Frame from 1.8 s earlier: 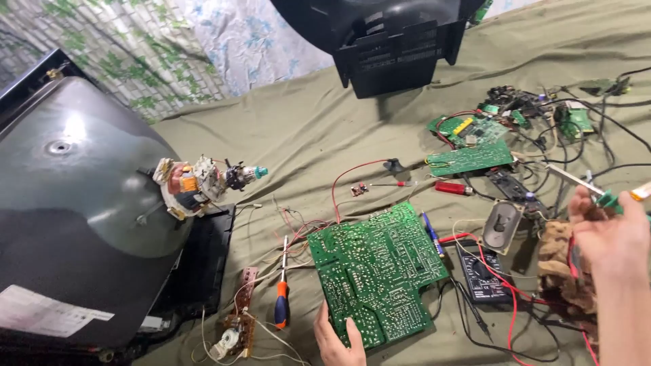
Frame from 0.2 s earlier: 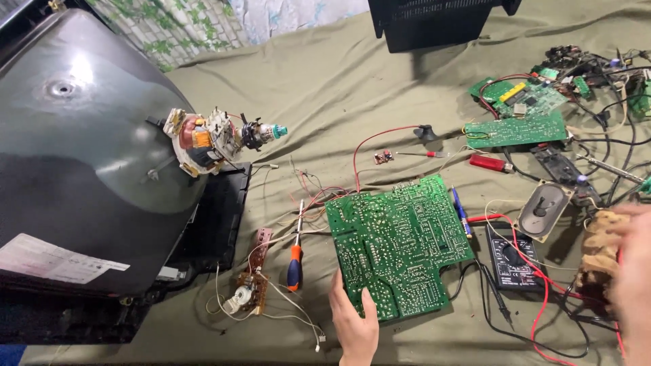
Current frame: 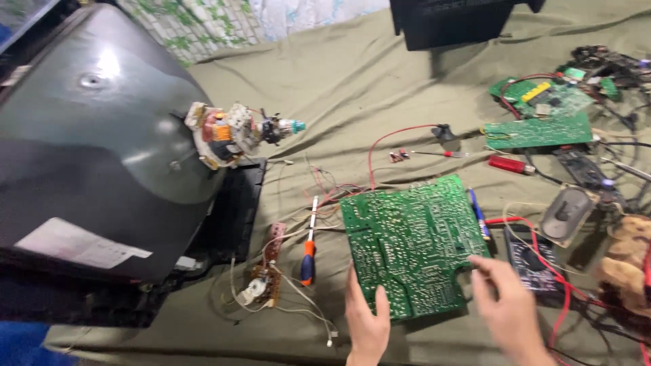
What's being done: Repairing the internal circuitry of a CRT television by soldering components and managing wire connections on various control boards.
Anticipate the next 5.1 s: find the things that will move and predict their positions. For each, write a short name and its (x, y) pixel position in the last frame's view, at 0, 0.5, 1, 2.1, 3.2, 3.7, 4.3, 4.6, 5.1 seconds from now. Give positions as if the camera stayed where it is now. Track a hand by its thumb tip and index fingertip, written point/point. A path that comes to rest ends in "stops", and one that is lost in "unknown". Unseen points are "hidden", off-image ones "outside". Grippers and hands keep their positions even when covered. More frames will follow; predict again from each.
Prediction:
large TV main circuit board: (413, 247) (415, 249) (410, 261) (410, 260) (420, 174) (442, 171) (420, 227) (417, 234) (414, 231)
bundle of red and white wires: (338, 193) (338, 193) (338, 193) (338, 193) (344, 191) (345, 195) (332, 201) (324, 212) (322, 207)
left hand: (378, 288)/(352, 263) (367, 265)/(341, 246) (365, 270)/(358, 268) (393, 296)/(380, 255) (344, 212)/(341, 219) (319, 205)/(328, 207) (337, 198)/(337, 205) (334, 236)/(340, 224) (279, 303)/(226, 303)
right hand: (479, 275)/(475, 260) (438, 309)/(451, 274) (449, 317)/(457, 288) (456, 316)/(456, 290) (462, 171)/(468, 152) (479, 143)/(487, 143) (436, 182)/(446, 191) (435, 184)/(449, 188) (399, 267)/(397, 239)

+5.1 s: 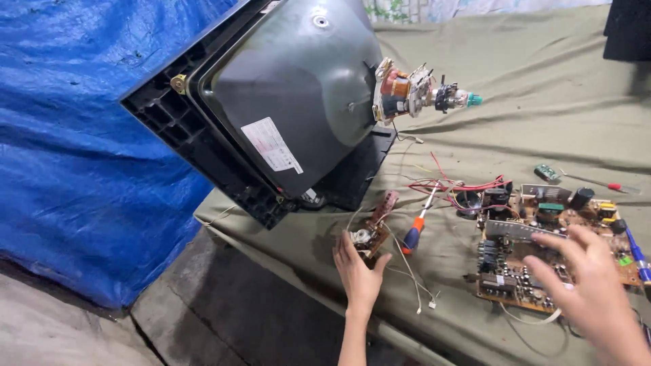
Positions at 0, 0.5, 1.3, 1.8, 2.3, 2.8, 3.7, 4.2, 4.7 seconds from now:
small brown board with white CRT socket: (366, 239) (373, 241) (534, 296) (625, 353) (544, 153) (476, 178) stops
narrow brown button board with white wires: (384, 207) (384, 207) (384, 207) (384, 207) (383, 208) (363, 219) (542, 293) (546, 294) (548, 300)
left hand: (387, 252)/(344, 233) (382, 251)/(355, 237) (546, 326)/(515, 263) (503, 300)/(513, 297) (382, 228)/(364, 216) (368, 234)/(357, 224) (507, 290)/(509, 266) (505, 289)/(511, 270) (507, 292)/(514, 272)
right hand: (532, 263)/(536, 239) (506, 310)/(497, 299) (575, 310)/(572, 293) outside/(647, 316) (580, 173)/(572, 165) (553, 196)/(538, 182) (602, 322)/(594, 304) (591, 317)/(590, 296) (588, 318)/(588, 302)

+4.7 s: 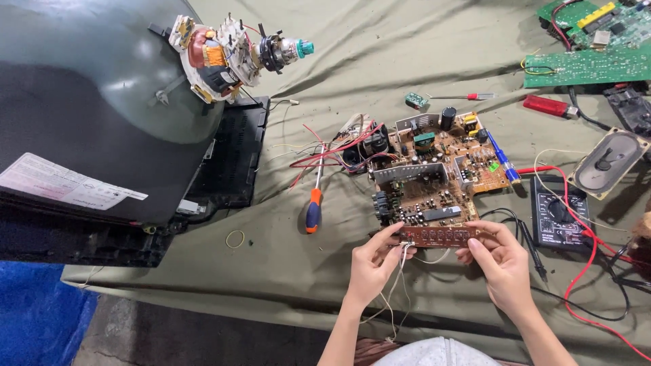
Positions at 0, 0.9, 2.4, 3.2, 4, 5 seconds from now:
left hand: (400, 248)/(402, 225) (405, 256)/(406, 232) (405, 255)/(407, 233) (410, 254)/(409, 231) (410, 255)/(408, 228) (415, 258)/(409, 233)
right hand: (472, 241)/(469, 226) (466, 246)/(454, 234) (466, 244)/(457, 236) stops

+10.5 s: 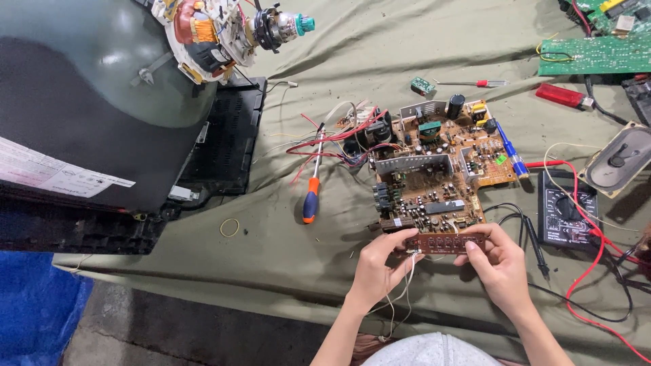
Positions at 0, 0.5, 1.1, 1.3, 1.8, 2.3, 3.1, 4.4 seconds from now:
right hand: (469, 244)/(463, 237) (469, 244)/(464, 237) (464, 246)/(464, 237) (462, 245)/(462, 238) (461, 245)/(461, 238) (460, 245)/(461, 239) (459, 244)/(461, 239) (452, 246)/(462, 239)

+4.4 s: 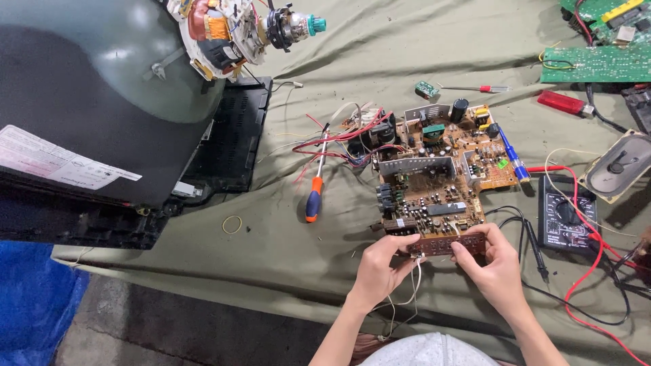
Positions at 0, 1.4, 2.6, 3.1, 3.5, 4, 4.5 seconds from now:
right hand: (454, 247)/(464, 240) (444, 251)/(465, 241) stops

